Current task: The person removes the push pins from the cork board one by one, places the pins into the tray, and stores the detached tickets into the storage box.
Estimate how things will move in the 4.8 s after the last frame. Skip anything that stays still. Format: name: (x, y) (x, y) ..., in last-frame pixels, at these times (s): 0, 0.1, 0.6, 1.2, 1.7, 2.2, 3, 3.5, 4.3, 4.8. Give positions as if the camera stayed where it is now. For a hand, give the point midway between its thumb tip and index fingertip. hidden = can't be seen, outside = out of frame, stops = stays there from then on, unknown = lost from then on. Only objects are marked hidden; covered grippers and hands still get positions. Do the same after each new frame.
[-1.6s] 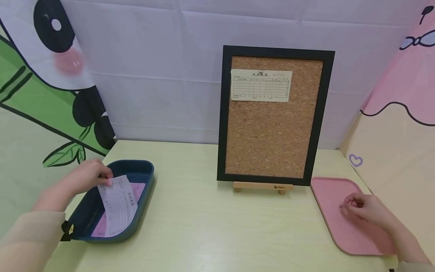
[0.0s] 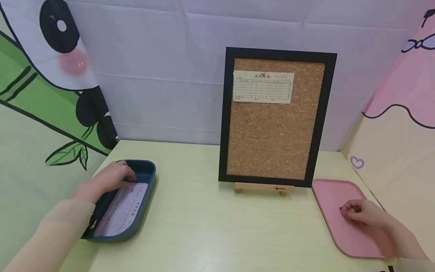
left hand: (128, 184) (128, 182) (133, 171) (139, 160) (144, 152) (157, 145) (189, 132) (209, 125) (229, 99) (236, 85)
right hand: (336, 212) (336, 212) (342, 205) (346, 192) (346, 182) (342, 168) (320, 146) (303, 127) (274, 90) (264, 79)

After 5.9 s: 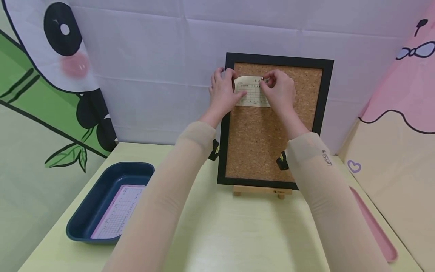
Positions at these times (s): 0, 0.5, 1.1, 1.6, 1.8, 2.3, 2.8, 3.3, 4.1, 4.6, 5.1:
yellow paper ticket: (260, 92) (260, 92) (260, 92) (259, 92) (259, 92) (259, 92) (260, 92) (258, 92) (249, 93) (242, 94) (239, 102)
small metal push pin: (262, 79) (262, 78) (262, 78) (261, 78) (261, 78) (262, 78) (262, 78) (264, 79) (280, 83) (297, 92) (319, 99)
left hand: (235, 84) (236, 87) (235, 87) (233, 86) (233, 86) (234, 86) (234, 86) (230, 87) (220, 92) (213, 96) (207, 103)
right hand: (257, 79) (257, 78) (258, 79) (257, 79) (257, 79) (258, 79) (259, 78) (260, 80) (279, 83) (296, 91) (317, 99)

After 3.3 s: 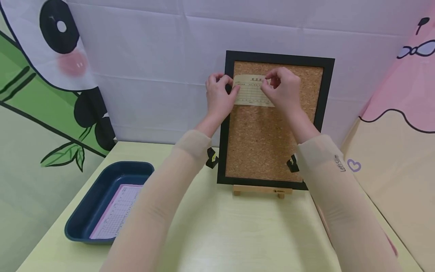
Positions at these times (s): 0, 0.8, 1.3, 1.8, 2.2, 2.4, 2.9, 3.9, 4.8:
yellow paper ticket: (258, 91) (250, 92) (243, 93) (239, 102) (229, 109) (223, 111) (204, 129) (147, 152) (113, 168)
small metal push pin: (265, 79) (282, 82) (299, 92) (321, 99) (343, 114) (352, 122) (361, 145) (355, 175) (350, 195)
left hand: (230, 86) (220, 91) (213, 95) (206, 102) (194, 110) (186, 113) (168, 128) (111, 148) (81, 160)
right hand: (260, 79) (280, 82) (297, 90) (318, 99) (340, 114) (349, 122) (357, 147) (349, 178) (345, 197)

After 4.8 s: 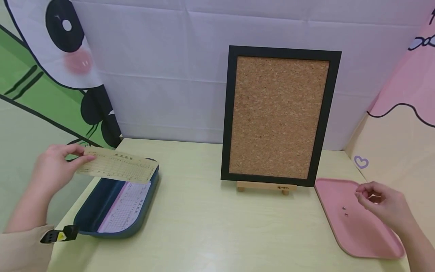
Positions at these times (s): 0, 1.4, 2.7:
yellow paper ticket: (118, 165) (124, 196) (128, 206)
small metal push pin: (356, 193) (348, 206) (347, 212)
left hand: (87, 157) (113, 175) (133, 183)
right hand: (351, 195) (341, 207) (342, 214)

